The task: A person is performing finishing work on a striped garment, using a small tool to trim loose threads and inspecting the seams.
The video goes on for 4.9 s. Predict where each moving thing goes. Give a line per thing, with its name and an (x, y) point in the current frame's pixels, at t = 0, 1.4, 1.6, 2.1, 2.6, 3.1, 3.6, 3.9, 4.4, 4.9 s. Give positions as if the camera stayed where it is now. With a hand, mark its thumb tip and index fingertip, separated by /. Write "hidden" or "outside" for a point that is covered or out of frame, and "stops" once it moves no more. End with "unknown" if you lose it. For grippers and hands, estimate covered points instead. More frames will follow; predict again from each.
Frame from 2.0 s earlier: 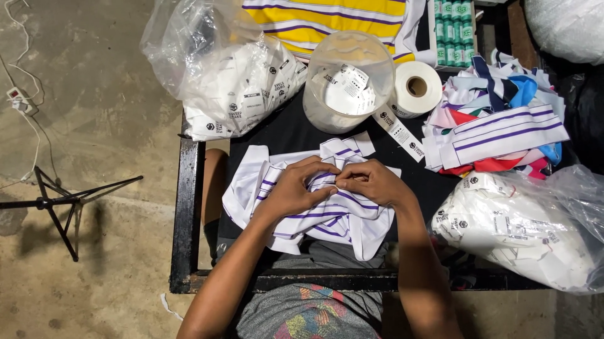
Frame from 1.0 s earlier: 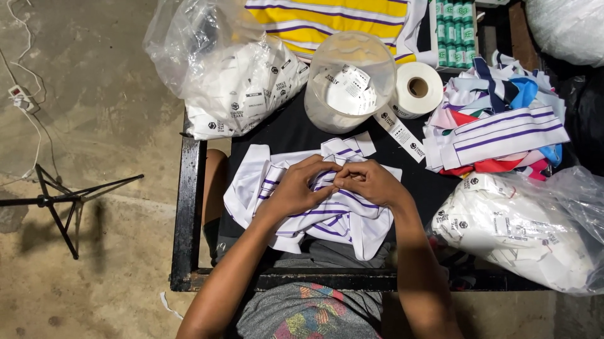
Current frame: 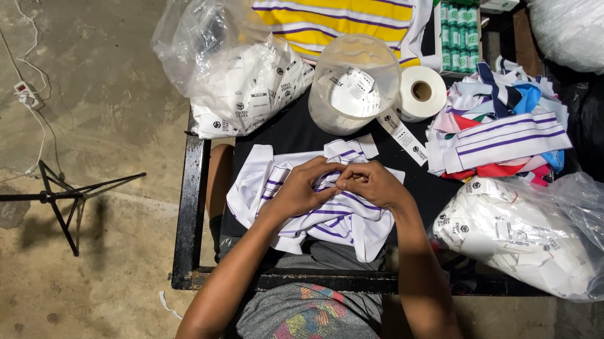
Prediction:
small red thread trimming tool: (356, 179) (349, 189) (358, 191) (358, 185) (353, 186) stops
left hand: (336, 193)/(344, 169) (328, 198)/(332, 183) (325, 189)/(327, 175) (323, 196)/(330, 186) (322, 197)/(331, 184) (328, 201)/(338, 183) (327, 201)/(338, 181) stops
right hand: (336, 184)/(337, 186) (339, 195)/(338, 195) (344, 204)/(342, 201) (340, 194)/(337, 191) (337, 194)/(334, 193) stops

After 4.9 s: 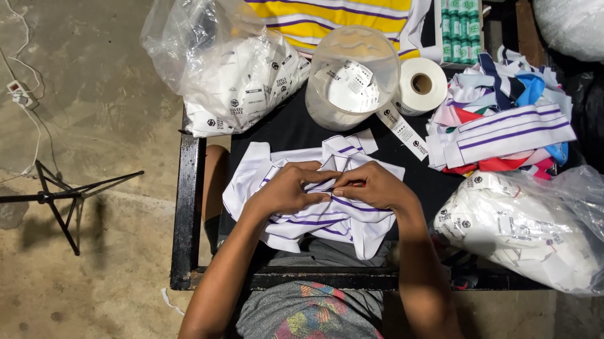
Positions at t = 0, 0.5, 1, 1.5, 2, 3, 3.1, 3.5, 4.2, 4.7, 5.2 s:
left hand: (327, 200)/(338, 175) (330, 198)/(341, 171) (330, 197)/(341, 168) (332, 198)/(342, 166) (333, 199)/(343, 167) (332, 200)/(342, 164) (333, 199)/(344, 164) (332, 199)/(343, 165) (332, 198)/(344, 166) (332, 198)/(344, 163) (330, 199)/(340, 160)

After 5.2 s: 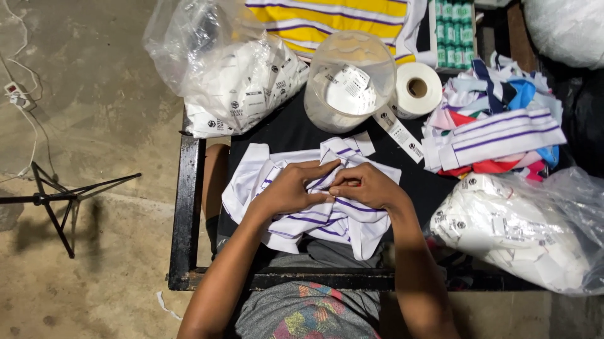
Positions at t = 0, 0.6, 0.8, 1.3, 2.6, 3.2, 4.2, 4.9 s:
small red thread trimming tool: (349, 184) (350, 188) (355, 186) (382, 182) (352, 189) (349, 179) (359, 181) (361, 181)
left hand: (329, 201)/(338, 162) (312, 172)/(323, 157) (318, 177)/(327, 155) (314, 175)/(313, 175) (318, 188)/(325, 189) (328, 191)/(334, 178) (333, 192)/(338, 176) (335, 192)/(342, 176)
right hand: (332, 193)/(332, 194) (334, 203)/(330, 191) (338, 195)/(338, 194) (367, 190)/(374, 198) (341, 193)/(339, 198) (351, 178)/(336, 178) (344, 186)/(336, 182) (344, 185)/(335, 183)

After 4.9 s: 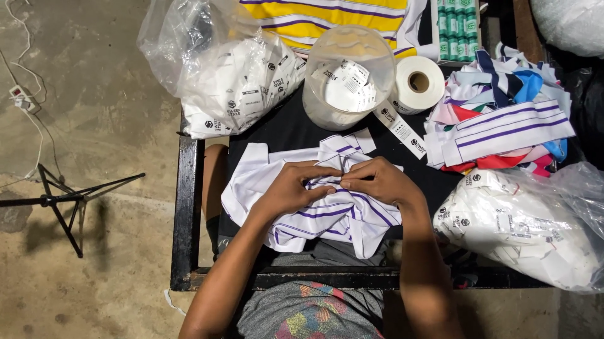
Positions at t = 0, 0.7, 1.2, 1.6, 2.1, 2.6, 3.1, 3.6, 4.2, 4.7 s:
right hand: (343, 182)/(334, 181) (343, 185)/(335, 183) (344, 184)/(336, 182) (343, 184)/(335, 182) (343, 184)/(335, 181) (339, 185)/(331, 183) (340, 187)/(332, 185) (339, 188)/(334, 187) (339, 188)/(334, 187) (335, 188)/(337, 193)

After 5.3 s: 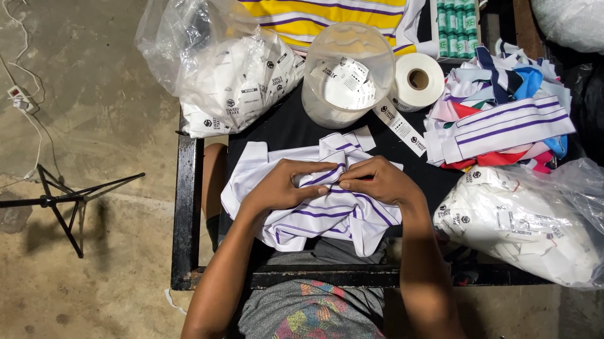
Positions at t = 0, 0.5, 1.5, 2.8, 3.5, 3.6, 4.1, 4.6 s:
left hand: (327, 192)/(337, 166) (321, 186)/(332, 180) (323, 185)/(327, 178) (323, 190)/(329, 177) (324, 191)/(332, 177) (324, 191)/(333, 176) (324, 192)/(334, 171) (326, 192)/(338, 170)

